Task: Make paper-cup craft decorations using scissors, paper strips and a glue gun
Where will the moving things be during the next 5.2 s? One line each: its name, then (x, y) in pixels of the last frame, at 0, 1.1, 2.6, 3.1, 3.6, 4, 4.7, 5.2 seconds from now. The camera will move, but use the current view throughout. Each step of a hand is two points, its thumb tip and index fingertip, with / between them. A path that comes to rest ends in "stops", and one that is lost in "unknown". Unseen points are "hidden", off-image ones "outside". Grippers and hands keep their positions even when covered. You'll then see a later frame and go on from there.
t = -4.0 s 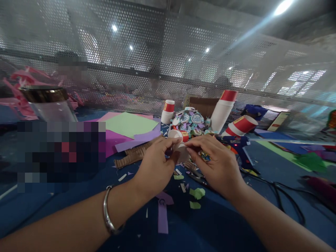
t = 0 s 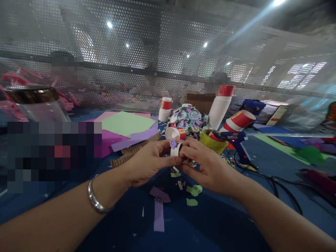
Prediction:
white paper-cup base with purple strip: (176, 150) (177, 146) (181, 167) (182, 176) (174, 143) (178, 151) (176, 145) (169, 135)
left hand: (187, 160)/(192, 146) (179, 152)/(186, 136) (180, 164)/(187, 160) (179, 172)/(188, 168) (167, 140)/(177, 133) (174, 146)/(184, 139) (181, 155)/(180, 152) (176, 137)/(176, 132)
right hand: (183, 164)/(185, 167) (182, 156)/(184, 159) (185, 157)/(187, 159) (184, 154)/(187, 160) (185, 146)/(185, 143) (182, 151)/(182, 146) (181, 151)/(185, 151) (181, 152)/(185, 158)

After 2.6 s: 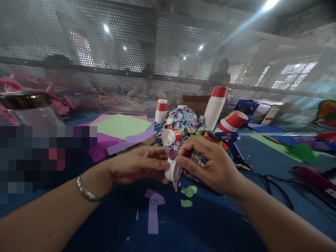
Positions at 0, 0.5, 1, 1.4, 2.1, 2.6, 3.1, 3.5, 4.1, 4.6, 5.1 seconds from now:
white paper-cup base with purple strip: (173, 169) (173, 178) (166, 146) (170, 153) (169, 147) (162, 138) (162, 138) (160, 137) (164, 148) (172, 160) (166, 150)
left hand: (171, 167)/(179, 161) (170, 174)/(180, 170) (159, 142)/(170, 136) (166, 149)/(176, 141) (174, 157)/(173, 154) (168, 140)/(168, 134) (169, 140)/(168, 136) (165, 136)/(166, 135) (167, 146)/(168, 144) (176, 159)/(176, 160) (171, 147)/(170, 147)
right hand: (176, 159)/(179, 161) (175, 156)/(178, 162) (177, 148)/(177, 145) (174, 153)/(174, 148) (173, 153)/(178, 153) (173, 154)/(177, 160) (174, 155)/(179, 160) (176, 151)/(179, 158) (185, 144)/(187, 149) (178, 144)/(180, 149) (182, 140)/(183, 145)

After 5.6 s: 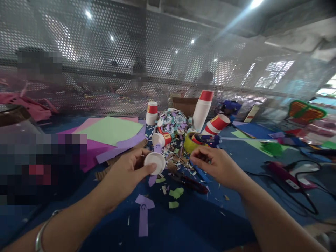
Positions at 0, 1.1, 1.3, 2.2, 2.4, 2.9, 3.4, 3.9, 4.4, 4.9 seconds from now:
white paper-cup base with purple strip: (154, 163) (153, 164) (152, 163) (155, 169) (155, 169) (154, 171) (155, 172) (155, 171) (152, 163) (155, 165)
blue glue gun: (211, 141) (223, 140) (221, 144) (202, 168) (201, 168) (202, 170) (201, 170) (202, 169) (211, 154) (203, 166)
left hand: (159, 163)/(158, 157) (154, 162)/(159, 156) (152, 160)/(159, 157) (156, 162)/(163, 164) (157, 162)/(163, 164) (156, 163)/(163, 166) (156, 163)/(163, 163) (156, 163)/(162, 161) (152, 161)/(158, 157) (154, 166)/(159, 163)
right hand: (190, 158)/(193, 164) (211, 145)/(216, 154) (208, 150)/(214, 165) (195, 177)/(191, 180) (194, 177)/(190, 177) (196, 178)/(192, 178) (196, 176)/(194, 179) (199, 177)/(198, 182) (202, 162)/(212, 179) (195, 173)/(193, 181)

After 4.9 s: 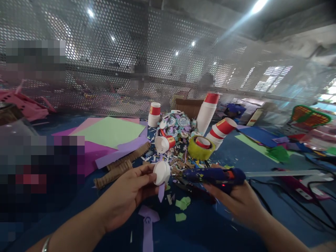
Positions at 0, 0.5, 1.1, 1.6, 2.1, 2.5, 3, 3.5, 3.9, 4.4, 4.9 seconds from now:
white paper-cup base with purple strip: (162, 173) (164, 175) (163, 175) (157, 166) (154, 164) (155, 165) (156, 167) (158, 169) (163, 180) (167, 188) (168, 189)
blue glue gun: (217, 176) (216, 180) (216, 181) (220, 173) (228, 138) (223, 137) (221, 143) stops
left hand: (161, 174)/(166, 170) (163, 173)/(168, 168) (163, 174)/(168, 171) (156, 168)/(157, 161) (153, 165)/(155, 160) (152, 167)/(153, 162) (154, 166)/(156, 164) (155, 169)/(160, 164) (163, 177)/(167, 176) (168, 182)/(170, 186) (169, 184)/(172, 186)
right hand: (207, 183)/(203, 191) (208, 184)/(204, 190) (208, 186)/(209, 194) (209, 176)/(209, 182) (221, 144)/(229, 152) (222, 140)/(225, 138) (185, 203)/(183, 199) (184, 206)/(183, 209) (188, 181)/(182, 182) (190, 188)/(181, 184) (192, 192)/(180, 186)

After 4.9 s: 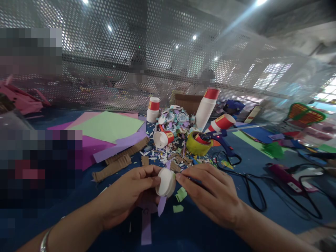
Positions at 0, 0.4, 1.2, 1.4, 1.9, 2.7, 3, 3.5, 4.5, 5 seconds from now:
white paper-cup base with purple strip: (166, 183) (167, 185) (167, 187) (167, 188) (166, 185) (165, 176) (157, 164) (161, 169) stops
small green paper piece: (175, 177) (175, 179) (176, 182) (176, 183) (180, 181) (179, 171) (167, 155) (171, 160) stops
left hand: (167, 177)/(170, 180) (169, 180)/(172, 183) (169, 182)/(173, 185) (170, 184)/(173, 187) (168, 178)/(170, 178) (164, 171)/(166, 169) (154, 160)/(157, 159) (157, 167)/(161, 164) stops
right hand: (190, 185)/(178, 179) (190, 185)/(179, 180) (192, 191)/(180, 187) (192, 192)/(180, 189) (189, 184)/(181, 175) (187, 174)/(184, 167) (184, 186)/(181, 189) (184, 185)/(183, 191) (186, 197)/(183, 199) (196, 205)/(182, 200)

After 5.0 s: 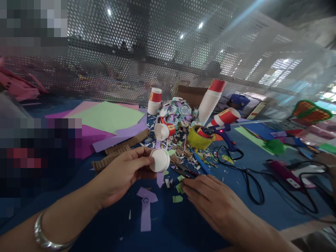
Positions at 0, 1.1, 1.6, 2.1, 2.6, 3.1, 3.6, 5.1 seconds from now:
white paper-cup base with purple strip: (160, 160) (160, 161) (161, 162) (160, 162) (164, 167) (165, 170) (166, 172) (164, 176)
small green paper piece: (172, 153) (172, 153) (173, 154) (172, 154) (176, 160) (178, 165) (179, 167) hidden
small green paper piece: (181, 178) (191, 203) (192, 203) (190, 190) (174, 184) (175, 180) (175, 181) hidden
left hand: (157, 156)/(160, 156) (157, 156)/(162, 157) (157, 157)/(160, 158) (156, 157)/(160, 158) (163, 164)/(162, 165) (165, 165)/(167, 166) (167, 166)/(168, 166) (165, 163)/(163, 144)
right hand: (194, 196)/(181, 190) (196, 201)/(195, 204) (196, 203)/(194, 209) (193, 187)/(193, 193) (177, 182)/(182, 190) (176, 177)/(182, 188) (176, 178)/(182, 187) (168, 167)/(169, 161)

